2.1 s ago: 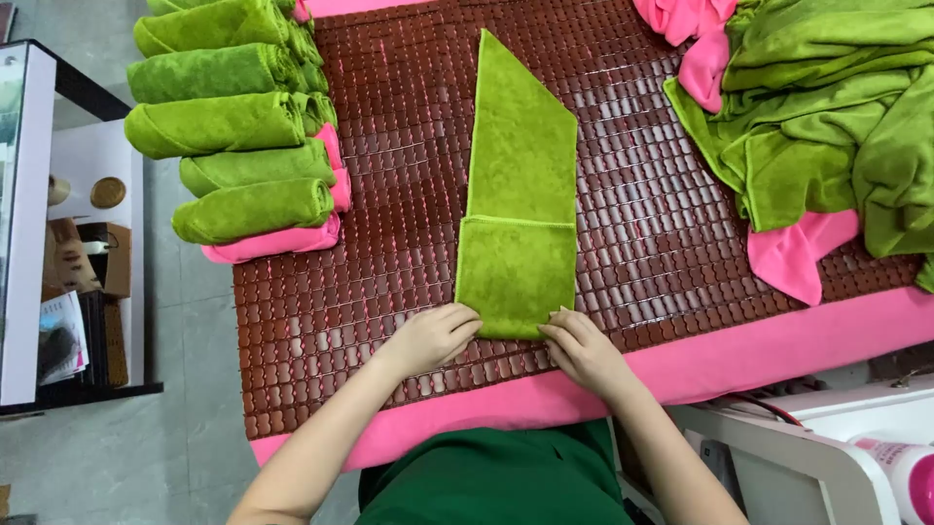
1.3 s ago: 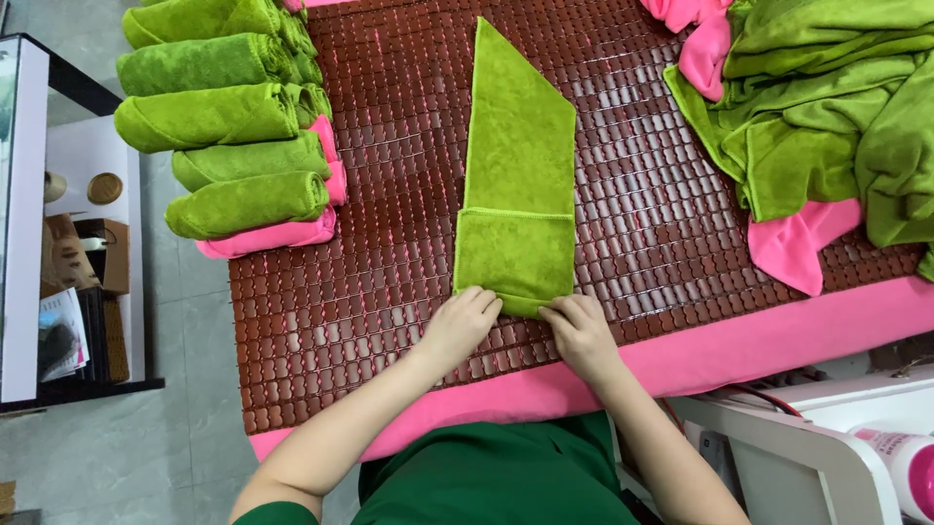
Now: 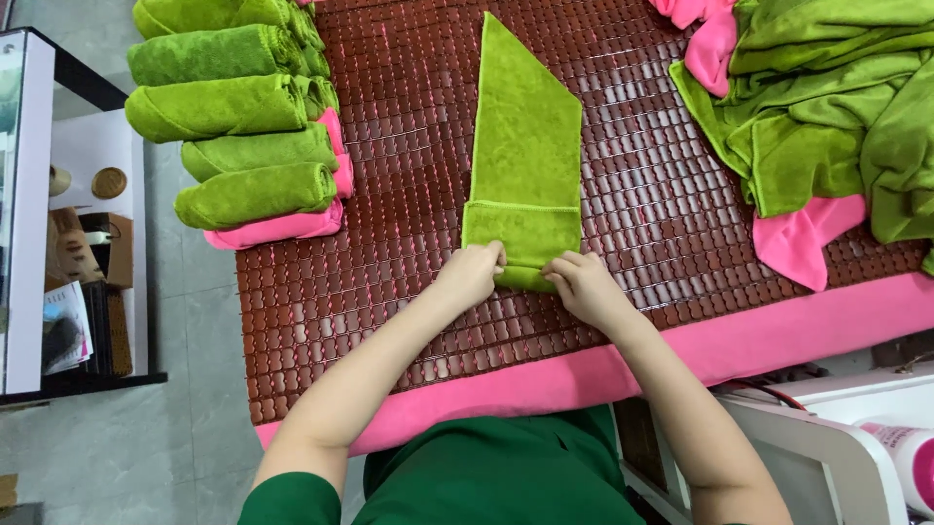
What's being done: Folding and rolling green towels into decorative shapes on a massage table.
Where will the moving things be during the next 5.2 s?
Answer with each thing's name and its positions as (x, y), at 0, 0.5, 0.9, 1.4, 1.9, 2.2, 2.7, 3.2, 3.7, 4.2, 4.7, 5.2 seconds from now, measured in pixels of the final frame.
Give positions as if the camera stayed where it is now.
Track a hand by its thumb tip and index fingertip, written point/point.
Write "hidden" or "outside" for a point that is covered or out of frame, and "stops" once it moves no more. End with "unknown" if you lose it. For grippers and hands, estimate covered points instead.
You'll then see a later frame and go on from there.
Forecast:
green towel: (525, 178) (525, 174) (526, 171) (523, 165) (526, 164) (524, 163) (524, 153) (526, 147) (522, 146) (531, 158) stops
left hand: (502, 272)/(498, 267) (512, 282)/(510, 268) (507, 261)/(510, 262) (507, 245)/(506, 247) (511, 251)/(510, 256) (512, 251)/(510, 247) (516, 234)/(510, 218) (517, 215)/(509, 213) (517, 233)/(523, 212) (515, 241)/(523, 221) (518, 226)/(523, 213) (520, 219)/(521, 208)
right hand: (547, 275)/(549, 279) (547, 293)/(540, 277) (555, 277)/(551, 261) (551, 251)/(552, 248) (549, 272)/(544, 254) (549, 258)/(545, 246) (554, 229)/(549, 223) (535, 243)/(536, 216) (532, 225)/(536, 213) (537, 238)/(537, 221) (549, 237)/(544, 218) (556, 229)/(555, 212)

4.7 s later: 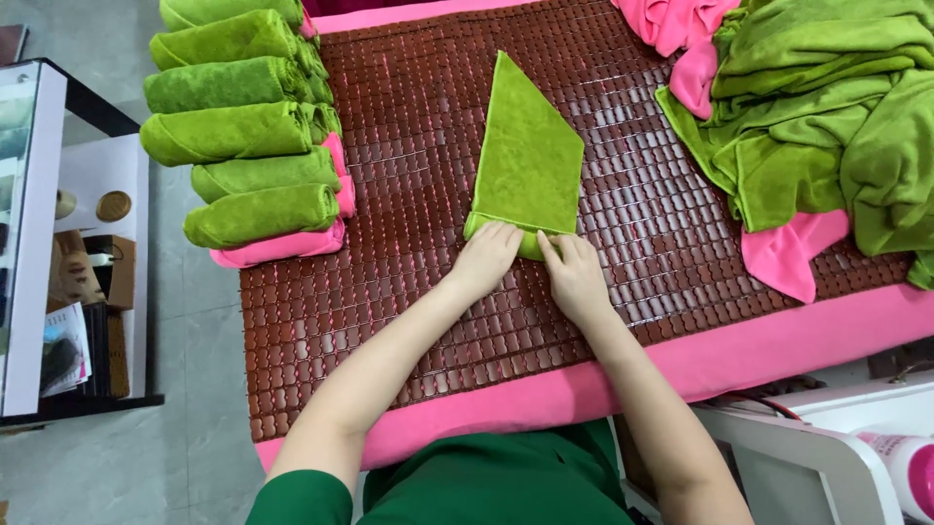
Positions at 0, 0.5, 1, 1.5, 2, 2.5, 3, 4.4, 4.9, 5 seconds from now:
green towel: (528, 178) (528, 179) (528, 184) (526, 185) (525, 201) (525, 196) (525, 194) (527, 206) stops
left hand: (516, 246)/(521, 232) (519, 239)/(519, 228) (521, 235)/(518, 230) (510, 266)/(509, 230) (499, 269)/(503, 239) (504, 237)/(503, 229) (515, 224)/(517, 221) (515, 217)/(510, 220) (516, 259)/(522, 226) (509, 258)/(520, 224)
right hand: (547, 256)/(541, 237) (553, 248)/(551, 232) (556, 246)/(554, 231) (564, 264)/(560, 237) (568, 277)/(560, 250) (559, 248)/(562, 244) (562, 238)/(561, 235) (561, 236)/(566, 235) (553, 253)/(567, 231) (550, 249)/(553, 227)

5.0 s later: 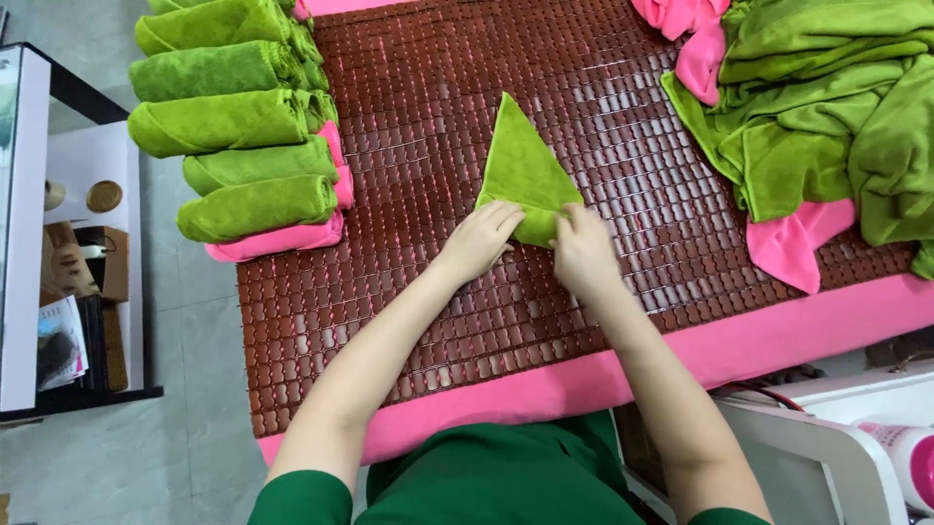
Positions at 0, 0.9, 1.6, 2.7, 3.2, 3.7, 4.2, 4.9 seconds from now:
green towel: (528, 193) (521, 231) (518, 218) (520, 208) (529, 249) (524, 234) (534, 206) (498, 185)
left hand: (510, 248)/(521, 213) (519, 257)/(516, 237) (506, 266)/(515, 224) (501, 244)/(518, 211) (511, 268)/(516, 237) (514, 220)/(516, 200) (505, 222)/(521, 191) (547, 204)/(536, 177)
right hand: (552, 239)/(555, 216) (551, 266)/(551, 247) (551, 232)/(556, 226) (547, 243)/(542, 211) (555, 263)/(550, 242) (540, 259)/(537, 224) (549, 227)/(545, 188) (567, 226)/(580, 202)

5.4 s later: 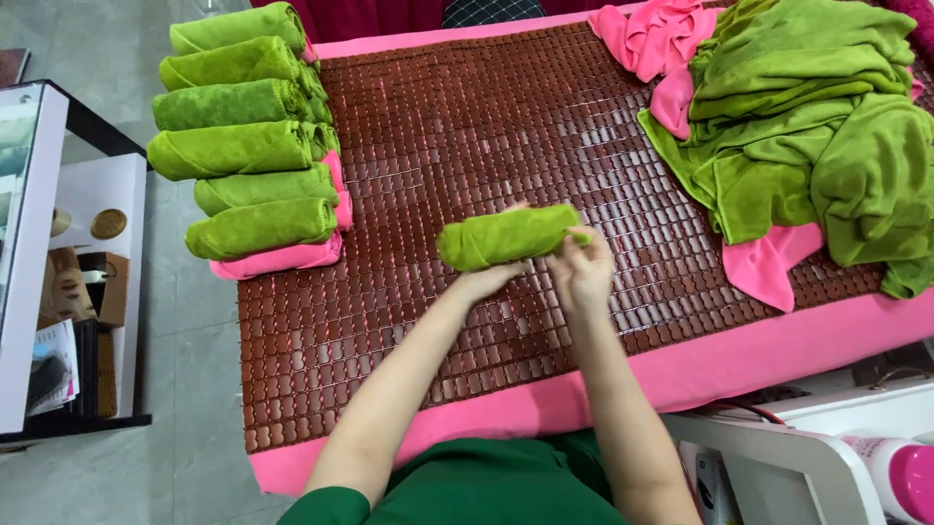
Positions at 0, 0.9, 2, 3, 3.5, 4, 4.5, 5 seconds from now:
green towel: (509, 238) (539, 234) (540, 236) (539, 241) (534, 241) (542, 243) (548, 248) (551, 242)
left hand: (547, 234)/(535, 231) (539, 227)/(544, 222) (527, 232)/(547, 231) (526, 250)/(526, 257) (522, 240)/(502, 255) (527, 244)/(521, 253) (548, 242)/(523, 251) (549, 238)/(535, 232)
right hand: (571, 238)/(573, 232) (555, 236)/(561, 235) (551, 240)/(554, 231) (545, 237)/(551, 240) (528, 261)/(538, 246) (538, 261)/(549, 249) (545, 254)/(558, 256) (551, 242)/(564, 245)

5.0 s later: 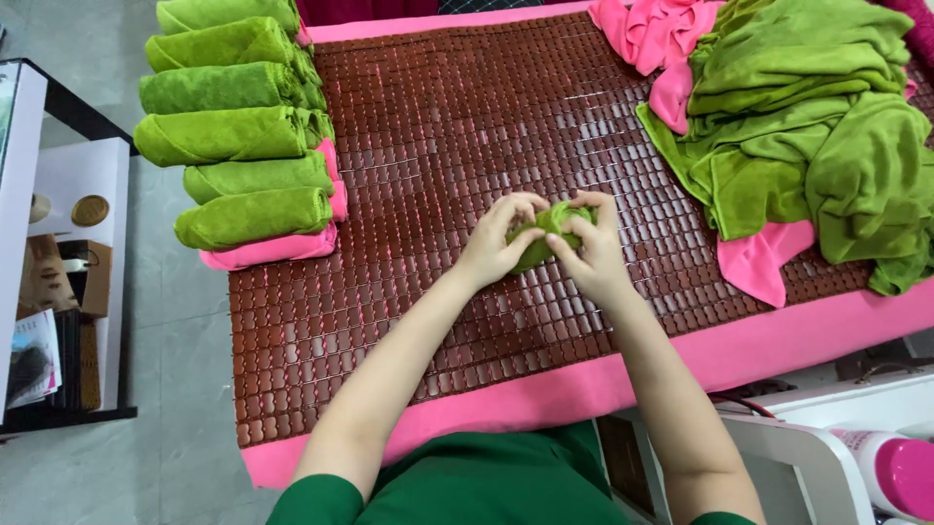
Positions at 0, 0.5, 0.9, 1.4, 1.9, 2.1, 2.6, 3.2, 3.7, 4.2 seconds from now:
green towel: (547, 235) (542, 246) (339, 191) (234, 172) stops
green towel: hidden hidden hidden hidden hidden hidden hidden (863, 151) (620, 185) (605, 211)
left hand: (546, 230)/(532, 224) (495, 272)/(530, 227) (346, 202)/(369, 177) (242, 204)/(254, 145) (474, 272)/(475, 247) (471, 272)/(474, 249) (471, 270)/(476, 249) (472, 266)/(474, 247) (511, 315)/(524, 269) (533, 275)/(533, 258)
right hand: (548, 235)/(561, 238) (577, 219)/(571, 214) (556, 226)/(552, 210) (580, 246)/(575, 239) (680, 226)/(695, 209) (699, 234)/(709, 216) (750, 220)/(776, 207) (815, 198)/(822, 192) (545, 256)/(544, 250) (513, 308)/(525, 267)

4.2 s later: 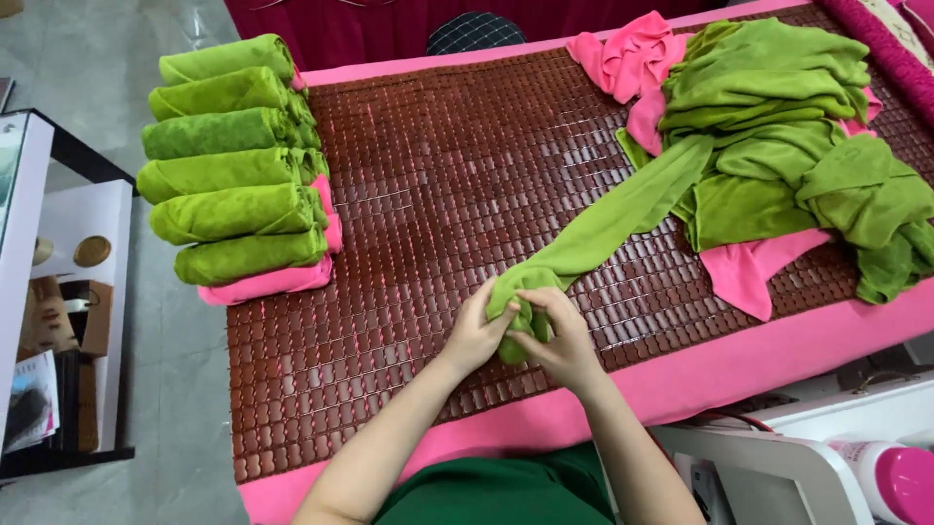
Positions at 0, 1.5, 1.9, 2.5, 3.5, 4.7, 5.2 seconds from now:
green towel: (591, 236) (529, 227) (506, 2) (494, 238) (491, 268) (487, 200) (489, 231)
left hand: (525, 301)/(525, 284) (402, 136)/(388, 107) unknown
right hand: (508, 333)/(516, 293) (662, 164)/(675, 185) (686, 187)/(675, 197) (596, 362)/(585, 359) (696, 292)/(675, 315) (598, 331)/(589, 327) (607, 385)/(595, 379)

